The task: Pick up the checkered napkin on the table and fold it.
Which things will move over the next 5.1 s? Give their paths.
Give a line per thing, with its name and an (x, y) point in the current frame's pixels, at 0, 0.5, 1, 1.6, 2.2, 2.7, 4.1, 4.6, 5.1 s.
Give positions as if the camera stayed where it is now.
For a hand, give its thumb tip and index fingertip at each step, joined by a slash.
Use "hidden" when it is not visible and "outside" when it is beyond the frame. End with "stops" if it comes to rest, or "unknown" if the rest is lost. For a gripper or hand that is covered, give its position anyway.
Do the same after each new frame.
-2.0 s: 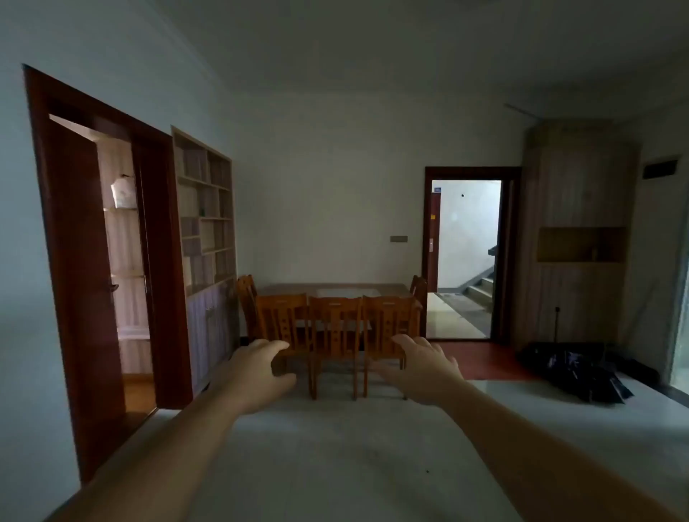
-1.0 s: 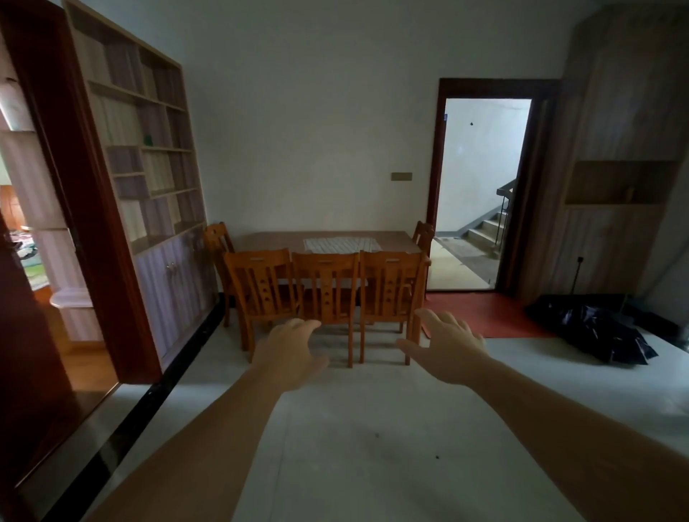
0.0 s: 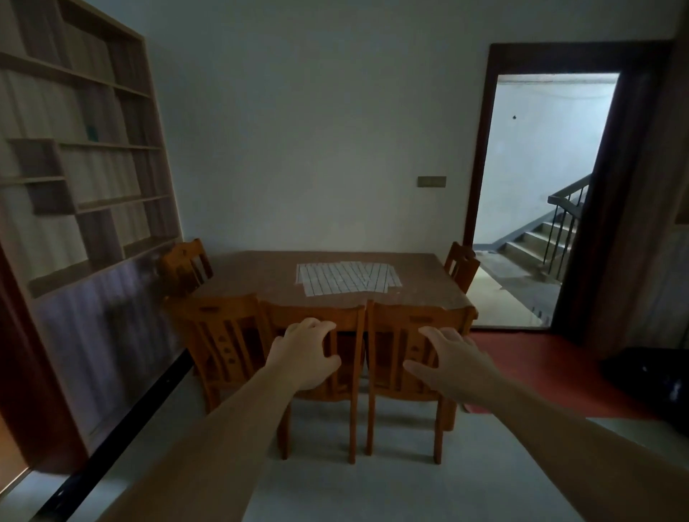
white checkered napkin: (336, 280) (336, 280) (336, 280) (336, 280) (330, 279) (330, 281) (346, 222) (342, 221) (334, 219)
left hand: (342, 354)/(334, 318) (352, 262)/(346, 250) (349, 241)/(344, 233) (316, 253)/(313, 249) (326, 282)/(317, 275) (319, 284)/(319, 284) (344, 211)/(341, 207) (332, 198)/(327, 199) (314, 203)/(301, 201)
right hand: (401, 360)/(418, 324) (385, 257)/(395, 243) (373, 233)/(377, 227) (338, 248)/(344, 246) (333, 281)/(340, 273) (338, 284)/(338, 283) (356, 214)/(358, 215) (350, 217)/(351, 216) (360, 211)/(363, 212)

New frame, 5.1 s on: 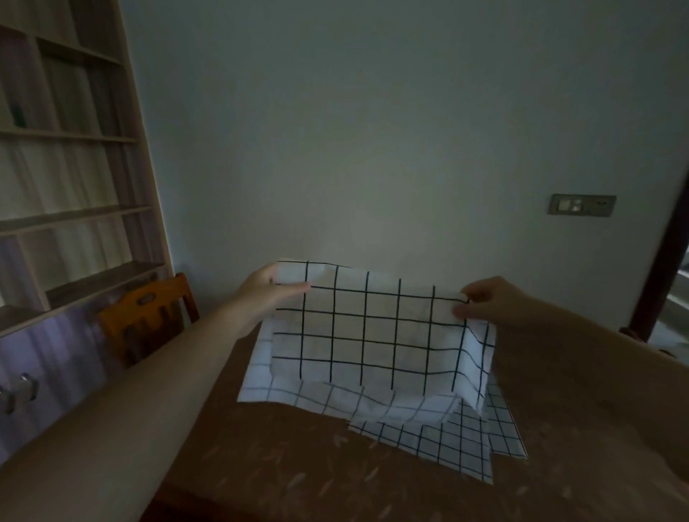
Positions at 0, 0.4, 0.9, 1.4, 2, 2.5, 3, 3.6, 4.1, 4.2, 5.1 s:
white checkered napkin: (368, 339) (412, 376) (433, 387) (423, 373) (413, 377) (393, 377) (397, 376) (404, 349) stops
left hand: (314, 284)/(290, 267) (421, 310)/(414, 286) (408, 307)/(404, 302) (408, 284)/(408, 298) (411, 298)/(378, 317) (396, 285)/(395, 286) (380, 275)/(379, 276) (360, 256)/(359, 255) (353, 259)/(355, 259) (355, 260)/(356, 257) (335, 246)/(342, 253)
right hand: (452, 312)/(461, 320) (423, 300)/(432, 302) (441, 271)/(436, 284) (425, 243)/(420, 255) (422, 245)/(421, 249) (422, 289)/(441, 300) (448, 297)/(453, 301) (459, 260)/(459, 262) (463, 253)/(463, 260) (464, 252)/(466, 262) (483, 244)/(479, 268)

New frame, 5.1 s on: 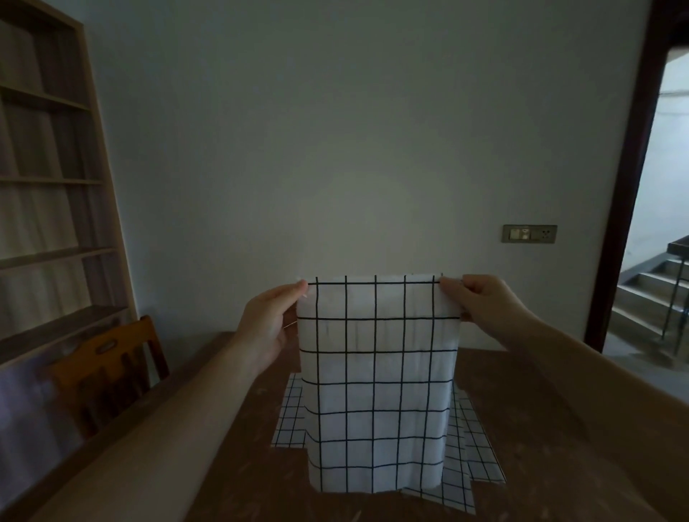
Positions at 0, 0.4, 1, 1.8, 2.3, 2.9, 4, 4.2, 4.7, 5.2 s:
white checkered napkin: (377, 382) (383, 383) (357, 409) (366, 392) (365, 378) (379, 351) (402, 376) (392, 386) (386, 419) (380, 391)
left hand: (307, 286)/(314, 292) (311, 287)/(317, 288) (350, 298)/(348, 298) (371, 328)/(345, 348) (322, 309)/(327, 322) (336, 330)/(334, 333) (357, 333)/(352, 335) (391, 332)/(384, 335) (370, 354)/(366, 346) (344, 341)/(341, 336)
right hand: (440, 279)/(439, 300) (447, 283)/(443, 301) (355, 303)/(353, 308) (371, 267)/(376, 277) (435, 296)/(429, 302) (432, 331)/(424, 333) (461, 357)/(465, 365) (403, 360)/(403, 334) (393, 342)/(385, 321) (409, 338)/(412, 341)

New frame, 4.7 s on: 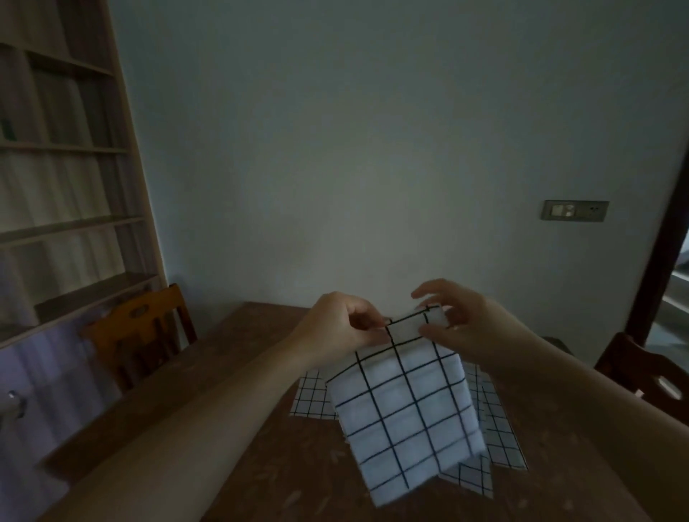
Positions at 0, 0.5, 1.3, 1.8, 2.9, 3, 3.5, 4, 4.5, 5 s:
white checkered napkin: (407, 407) (402, 377) (401, 384) (433, 413) (400, 353) (418, 345) (415, 340) (431, 346) (433, 334) (452, 391)
left hand: (392, 337)/(388, 328) (364, 322)/(361, 316) (358, 301)/(362, 292) (428, 340)/(415, 334) (400, 277)/(400, 275) (374, 283)/(374, 276) (375, 313)/(380, 316) (371, 311)/(378, 307) (393, 313)/(398, 315) (414, 337)/(426, 319)
right hand: (418, 326)/(410, 302) (437, 322)/(440, 326) (460, 313)/(458, 319) (439, 318)/(438, 319) (420, 335)/(436, 347) (434, 320)/(449, 333) (452, 327)/(450, 322) (481, 323)/(480, 330) (499, 307)/(470, 307) (424, 306)/(432, 329)

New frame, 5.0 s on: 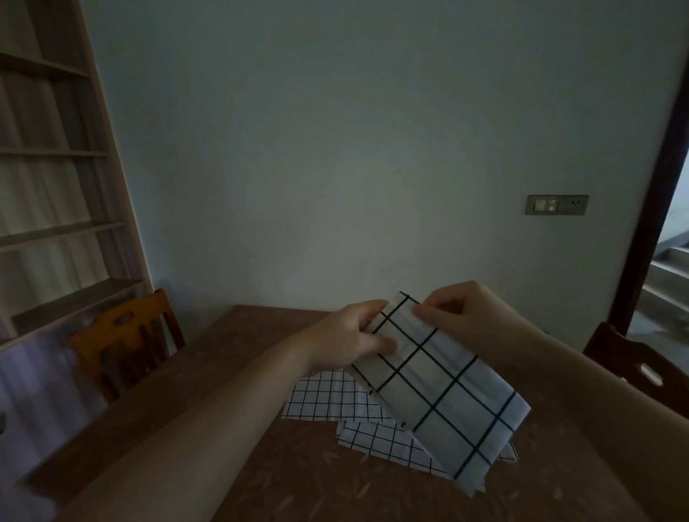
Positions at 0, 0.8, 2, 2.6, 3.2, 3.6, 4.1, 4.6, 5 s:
white checkered napkin: (439, 390) (422, 324) (439, 313) (441, 310) (443, 308) (424, 349) (421, 350) (432, 336) (479, 391)
left hand: (400, 337)/(412, 318) (375, 234)/(389, 250) (396, 285)/(421, 280) (418, 295)/(424, 311) (414, 293)/(409, 318) (427, 270)/(416, 266) (422, 289)/(393, 331) (406, 298)/(395, 338) (468, 418)/(466, 413)
right hand: (409, 305)/(418, 329) (433, 319)/(454, 337) (481, 302)/(468, 303) (484, 294)/(462, 277) (486, 279)/(452, 299) (435, 315)/(445, 341) (428, 320)/(427, 344) (436, 352)/(430, 353) (489, 430)/(482, 431)

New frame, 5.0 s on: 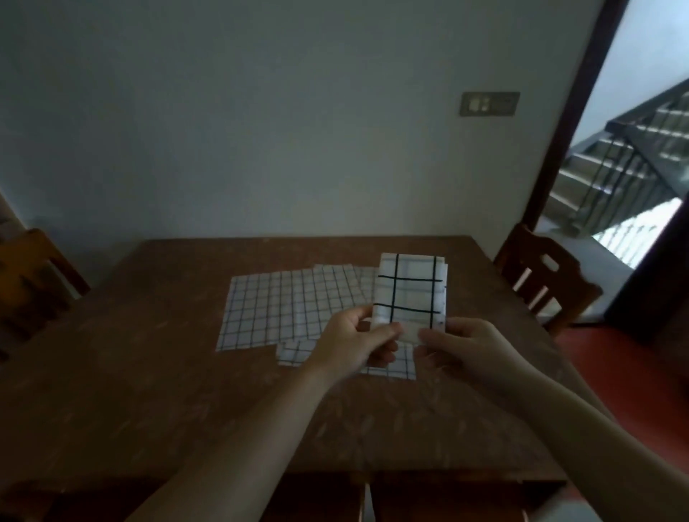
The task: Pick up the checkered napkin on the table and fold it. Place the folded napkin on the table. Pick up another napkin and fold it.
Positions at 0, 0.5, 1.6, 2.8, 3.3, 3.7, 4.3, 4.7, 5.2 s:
white checkered napkin: (410, 297) (585, 345) outside (482, 286) (482, 285) (482, 285) hidden hidden hidden
white checkered napkin: (293, 306) (293, 306) (293, 306) (293, 306) (293, 306) (293, 306) (293, 306) (314, 313) (384, 317)
left hand: (399, 325)/(397, 320) (592, 376)/(583, 375) outside (496, 291)/(482, 292) (488, 298)/(475, 300) (439, 298)/(416, 293) (338, 317)/(316, 320) (335, 317)/(331, 322) (391, 305)/(389, 308)
right hand: (419, 334)/(412, 335) (616, 376)/(603, 374) outside (489, 274)/(497, 272) (480, 255)/(483, 257) (452, 262)/(435, 255) (344, 294)/(331, 284) (345, 293)/(347, 295) (409, 297)/(395, 289)

